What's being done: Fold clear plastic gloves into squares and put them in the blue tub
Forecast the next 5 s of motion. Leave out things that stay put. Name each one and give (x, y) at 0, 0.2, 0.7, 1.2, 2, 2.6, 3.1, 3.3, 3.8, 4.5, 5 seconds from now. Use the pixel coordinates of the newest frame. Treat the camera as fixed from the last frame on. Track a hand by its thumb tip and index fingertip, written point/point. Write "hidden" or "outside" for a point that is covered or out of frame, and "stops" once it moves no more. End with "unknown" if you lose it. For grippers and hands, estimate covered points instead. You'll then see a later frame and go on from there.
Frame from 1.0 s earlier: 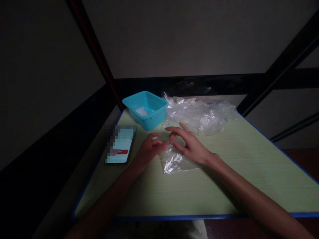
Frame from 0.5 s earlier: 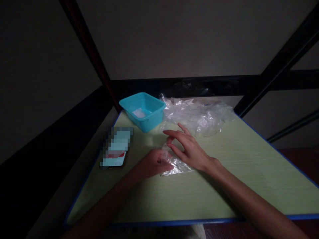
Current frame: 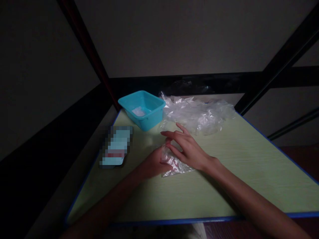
left hand: (173, 166)/(176, 153) (173, 164)/(174, 158) (176, 164)/(177, 158) (164, 149)/(159, 138) (178, 167)/(170, 144) (180, 170)/(169, 146) (180, 171)/(168, 145) (180, 172)/(168, 146) stops
right hand: (168, 145)/(159, 136) (169, 145)/(159, 137) (168, 145)/(158, 137) (169, 144)/(161, 136) (169, 152)/(165, 140) (169, 154)/(164, 141) (169, 157)/(167, 142) (170, 158)/(168, 143) (174, 158)/(174, 141) (182, 157)/(182, 138) (185, 156)/(185, 137)

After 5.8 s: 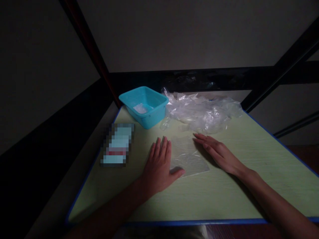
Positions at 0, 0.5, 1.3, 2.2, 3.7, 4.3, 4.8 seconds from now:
clear plastic glove: (180, 157) (181, 157) (181, 154) (181, 160) (183, 153) (186, 145) (202, 154)
left hand: (183, 171)/(170, 143) (183, 170)/(170, 143) (198, 188)/(194, 157) (174, 156)/(176, 160) (172, 161)/(177, 163) (169, 149)/(174, 151) (178, 154)/(176, 153)
right hand: (202, 145)/(192, 140) (199, 148)/(191, 140) (197, 149)/(191, 138) (192, 176)/(189, 171) (198, 154)/(194, 156) (206, 145)/(201, 148) (221, 148)/(220, 132)

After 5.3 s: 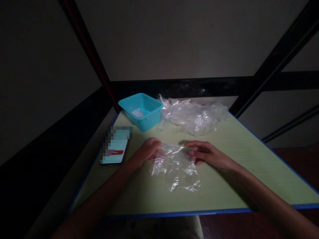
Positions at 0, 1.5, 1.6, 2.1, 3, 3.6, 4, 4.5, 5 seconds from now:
left hand: (163, 142)/(162, 145) (161, 179)/(166, 174) (161, 178)/(165, 175) (177, 168)/(183, 155) (165, 152)/(172, 149) (159, 144)/(163, 139) (170, 153)/(175, 145) (168, 155)/(173, 144) (157, 155)/(163, 150)
right hand: (188, 155)/(184, 147) (185, 165)/(176, 163) (185, 164)/(176, 163) (195, 153)/(183, 154) (194, 157)/(190, 157) (198, 169)/(201, 178) (188, 160)/(180, 154) (187, 163)/(179, 156) (187, 162)/(179, 156)

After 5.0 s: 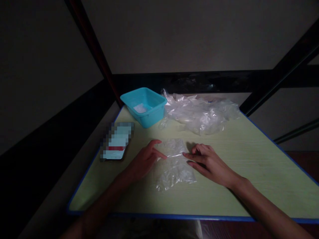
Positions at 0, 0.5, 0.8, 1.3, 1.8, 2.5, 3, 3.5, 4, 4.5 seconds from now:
clear plastic glove: (174, 164) (172, 164) (172, 163) (171, 164) (171, 164) (170, 165) (170, 164) (170, 163) (170, 161) (171, 153)
left hand: (157, 154)/(164, 149) (139, 157)/(144, 146) (134, 155)/(139, 146) (155, 166)/(165, 159) (158, 169)/(169, 161) (157, 169)/(169, 161) (157, 169)/(169, 160) (157, 169)/(169, 160) (157, 170)/(168, 159) (159, 183)/(162, 159)
right hand: (189, 163)/(181, 156) (190, 163)/(181, 155) (190, 163)/(182, 156) (195, 187)/(186, 169) (198, 183)/(184, 179) (198, 181)/(188, 176) (201, 180)/(190, 176) (200, 177)/(187, 173) (186, 167)/(177, 163) (181, 158)/(178, 159)

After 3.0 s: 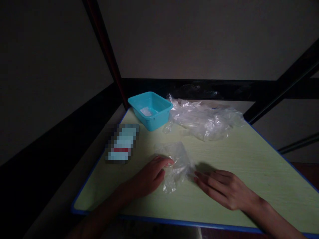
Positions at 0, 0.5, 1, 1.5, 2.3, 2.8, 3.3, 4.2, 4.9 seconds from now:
clear plastic glove: (175, 167) (174, 166) (174, 164) (175, 157) (174, 150) (173, 149) (172, 150) (176, 149) (177, 149)
left hand: (161, 172)/(173, 163) (161, 172)/(173, 164) (161, 173)/(173, 163) (163, 186)/(166, 162) (162, 156)/(158, 160) (159, 158)/(158, 143) (154, 160)/(155, 144) (187, 174)/(186, 150) (186, 177)/(189, 156)
right hand: (206, 185)/(195, 181) (205, 182)/(192, 178) (190, 171)/(181, 167) (186, 162)/(182, 163) (184, 152)/(187, 151) (187, 148)/(186, 141) (188, 150)/(184, 143) (195, 147)/(183, 141) (192, 147)/(183, 143)

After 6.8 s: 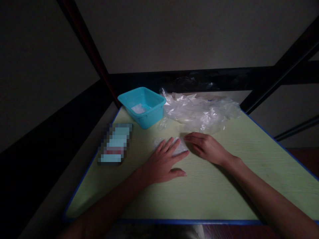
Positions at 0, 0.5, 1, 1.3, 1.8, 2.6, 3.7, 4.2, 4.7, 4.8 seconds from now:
clear plastic glove: (173, 146) (173, 146) (173, 147) (173, 146) (171, 147) (171, 149) (168, 149) (166, 147) (169, 148) (168, 148)
left hand: (185, 176)/(188, 153) (186, 176)/(183, 147) (185, 176)/(182, 147) (185, 175)/(182, 148) (186, 174)/(183, 149) (186, 170)/(177, 141) (170, 162)/(161, 141) (167, 160)/(163, 140) (162, 160)/(162, 141) (164, 160)/(161, 141)
right hand: (190, 144)/(180, 143) (186, 143)/(179, 141) (187, 156)/(178, 137) (187, 141)/(177, 133) (165, 162)/(165, 139) (168, 163)/(170, 136) (171, 160)/(172, 138) (158, 158)/(165, 132) (151, 160)/(159, 140) (154, 160)/(161, 140)

